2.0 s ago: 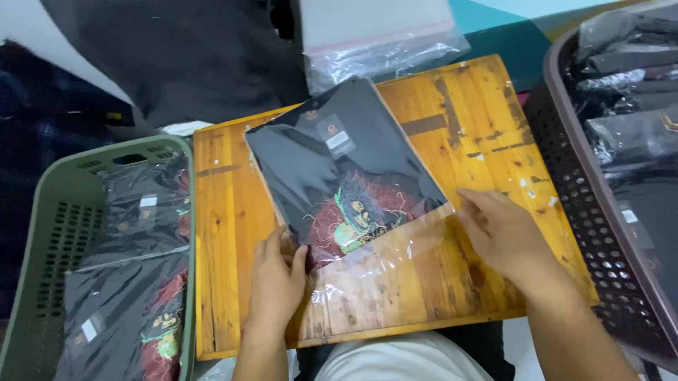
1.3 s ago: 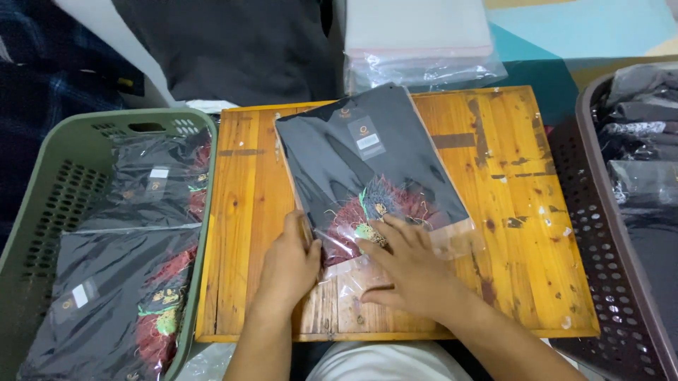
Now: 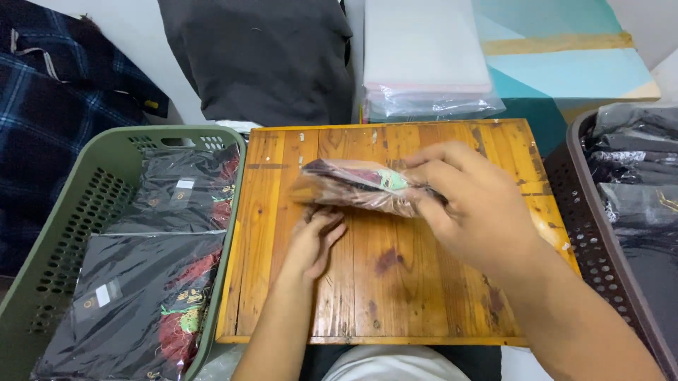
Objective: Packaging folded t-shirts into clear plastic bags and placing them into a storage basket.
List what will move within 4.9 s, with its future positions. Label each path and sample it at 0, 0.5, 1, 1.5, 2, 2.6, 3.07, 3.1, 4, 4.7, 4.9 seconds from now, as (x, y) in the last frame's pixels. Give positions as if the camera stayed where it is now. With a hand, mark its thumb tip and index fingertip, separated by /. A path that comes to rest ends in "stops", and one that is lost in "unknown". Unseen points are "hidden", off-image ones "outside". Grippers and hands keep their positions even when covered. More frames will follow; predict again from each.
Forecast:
bagged black t-shirt with multicolored embroidery: (362, 188) (361, 213) (375, 185) (401, 213) (388, 225) (390, 221) (387, 224) (388, 223) (385, 223) (392, 226) (383, 229)
left hand: (335, 214)/(323, 200) (326, 215)/(306, 191) (321, 195)/(310, 185) (306, 189)/(302, 195) (321, 222)/(289, 196) (390, 234)/(376, 196) (459, 221)/(458, 214) (460, 220)/(460, 212) (452, 215)/(448, 211) (364, 160)/(358, 159) (347, 168)/(344, 167)
right hand: (414, 186)/(412, 184) (424, 225)/(425, 229) (462, 195)/(471, 197) (481, 173)/(483, 169) (466, 191)/(468, 205) (480, 205)/(486, 204) (476, 210)/(478, 206) (477, 211)/(480, 206) (480, 209)/(477, 210) (493, 226)/(491, 201) (496, 207)/(492, 182)

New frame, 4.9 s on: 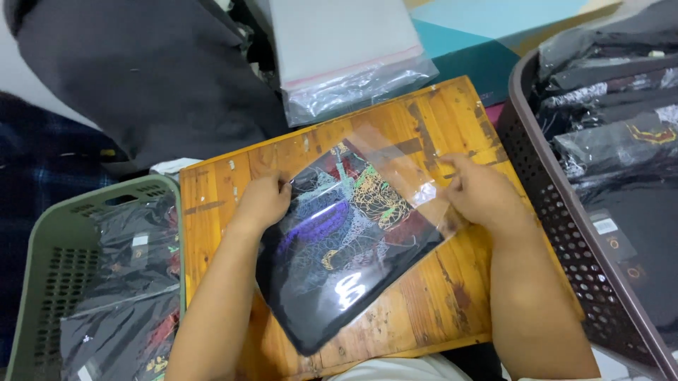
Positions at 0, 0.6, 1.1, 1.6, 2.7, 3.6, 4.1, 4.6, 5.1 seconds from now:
bagged black t-shirt with multicolored embroidery: (339, 241) (334, 275) (362, 275) (362, 262) (359, 262) (360, 262) (356, 261) stops
left hand: (290, 184)/(290, 181) (261, 270)/(266, 268) (262, 216)/(264, 216) (278, 192)/(271, 185) (275, 200)/(278, 195) (278, 197)/(285, 188) (278, 194)/(284, 187) (281, 200)/(285, 191) (277, 209)/(284, 200)
right hand: (449, 191)/(440, 162) (404, 190)/(417, 162) (393, 169)/(399, 168) (410, 160)/(411, 148) (407, 164)/(405, 156) (411, 165)/(405, 152) (408, 157)/(407, 152) (414, 168)/(409, 161) (411, 183)/(404, 175)

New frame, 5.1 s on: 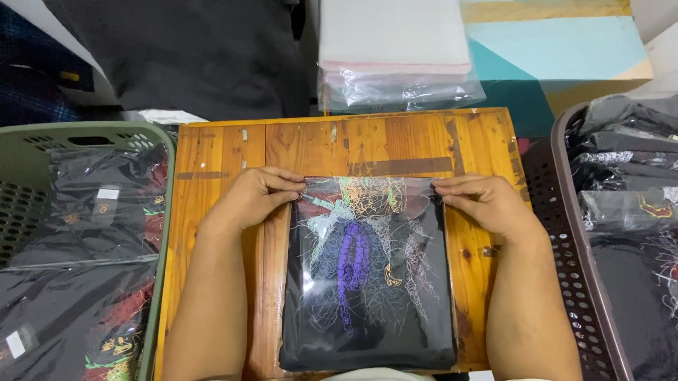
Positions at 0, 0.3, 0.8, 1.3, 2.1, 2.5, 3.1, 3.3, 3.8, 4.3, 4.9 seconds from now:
left hand: (296, 197)/(305, 188) (295, 203)/(301, 195) (289, 208)/(289, 202) (283, 202)/(280, 192) (284, 186)/(282, 171) (289, 184)/(286, 170) (287, 196)/(285, 181) (287, 201)/(284, 178) (284, 200)/(283, 180) (286, 192)/(291, 175) (288, 205)/(283, 179)
right hand: (442, 202)/(436, 192) (444, 204)/(438, 198) (437, 211)/(435, 206) (433, 209)/(433, 197) (455, 191)/(435, 185) (374, 220)/(366, 189) (374, 221)/(364, 190) (373, 225)/(364, 192) (372, 227)/(361, 196) stops

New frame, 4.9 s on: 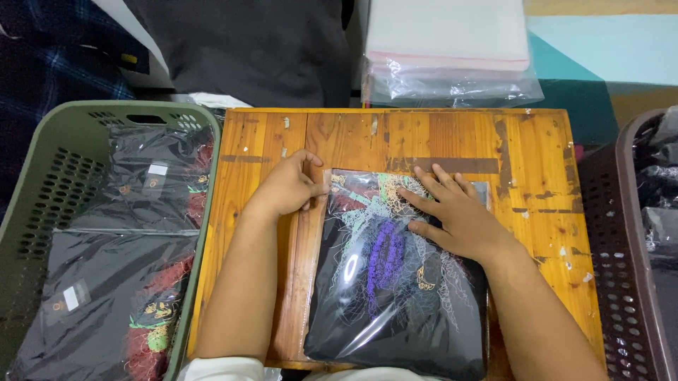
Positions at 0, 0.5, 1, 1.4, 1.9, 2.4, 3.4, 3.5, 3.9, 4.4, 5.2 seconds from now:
bagged black t-shirt with multicolored embroidery: (400, 267) (402, 265) (401, 270) (402, 269) (408, 268) (410, 270) (384, 276) (375, 272) (312, 289) (222, 251) (302, 282)
left hand: (323, 194)/(320, 168) (316, 192)/(326, 179) (318, 193)/(331, 189) (315, 171)/(317, 169) (326, 177)/(330, 164) (322, 180)/(339, 171) (360, 192)/(361, 157) (356, 203)/(352, 170) (310, 228)/(255, 166) (277, 236)/(307, 225) (262, 246)/(259, 238)
right hand: (405, 225)/(397, 195) (407, 225)/(399, 195) (408, 223)/(397, 195) (418, 215)/(411, 183) (481, 185)/(484, 177) (482, 201)/(472, 176) (426, 191)/(417, 167) (413, 192)/(397, 159) (375, 188)/(376, 184) (320, 229)/(316, 196) (423, 261)/(434, 232)

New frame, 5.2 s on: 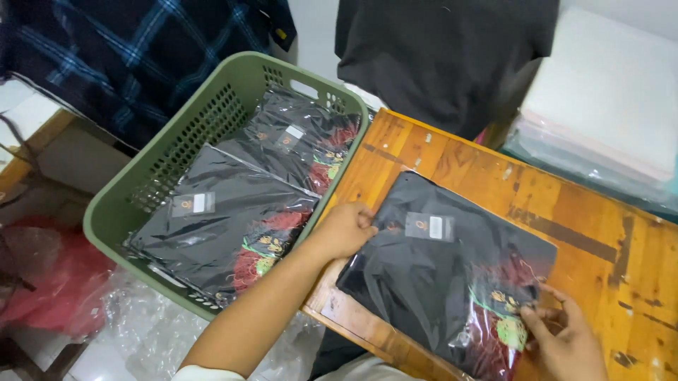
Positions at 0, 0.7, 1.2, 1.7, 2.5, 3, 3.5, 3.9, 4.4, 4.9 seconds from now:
bagged black t-shirt with multicolored embroidery: (447, 270) (306, 140) (298, 135) (298, 129) (332, 131) stops
left hand: (375, 229)/(372, 221) (243, 120)/(251, 105) (248, 130)/(249, 104) (293, 168)/(283, 133) (532, 346)/(567, 314) (551, 356)/(570, 320) (553, 355)/(570, 319) (558, 361)/(579, 325) (561, 366)/(582, 330) outside
right hand: (523, 307)/(538, 287) (354, 156)/(358, 135) (341, 142)/(345, 126) (298, 186)/(322, 152) (539, 364)/(558, 328) outside outside outside outside outside

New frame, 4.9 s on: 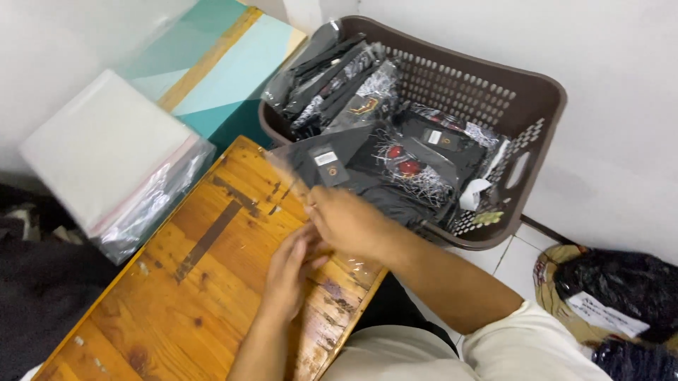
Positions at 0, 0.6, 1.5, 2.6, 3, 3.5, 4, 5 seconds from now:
black t-shirt with red and white embroidery: (376, 182) (374, 176) (262, 299) (286, 232) (238, 302) stops
clear plastic bag: (369, 188) (372, 176) (248, 310) outside outside outside outside hidden
left hand: (302, 240)/(319, 223) (344, 202)/(341, 194) (192, 373)/(203, 363) outside outside outside outside outside
right hand: (306, 212)/(312, 217) (382, 232)/(372, 222) (322, 234)/(316, 227) (277, 208)/(294, 199) outside outside outside outside

